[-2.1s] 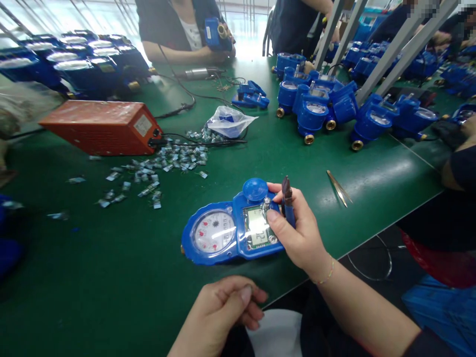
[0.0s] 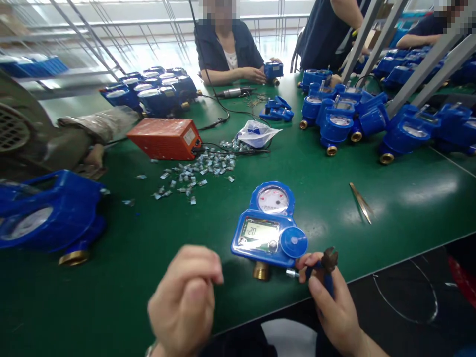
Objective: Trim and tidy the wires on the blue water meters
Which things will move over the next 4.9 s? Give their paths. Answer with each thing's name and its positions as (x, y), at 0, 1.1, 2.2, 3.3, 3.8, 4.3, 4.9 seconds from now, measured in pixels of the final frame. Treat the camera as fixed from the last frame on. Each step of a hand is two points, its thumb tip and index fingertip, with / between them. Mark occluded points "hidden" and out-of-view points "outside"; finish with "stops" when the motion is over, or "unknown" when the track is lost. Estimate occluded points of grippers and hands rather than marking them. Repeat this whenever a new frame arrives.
blue-handled cutting pliers: (326, 272) (324, 288) hidden hidden hidden hidden (273, 299)
small silver wire connector: (291, 273) hidden hidden hidden hidden (256, 271) (257, 269)
left hand: (228, 294)/(239, 293) (269, 280)/(270, 287) unknown
right hand: (314, 280)/(309, 267) (313, 301)/(305, 283) unknown

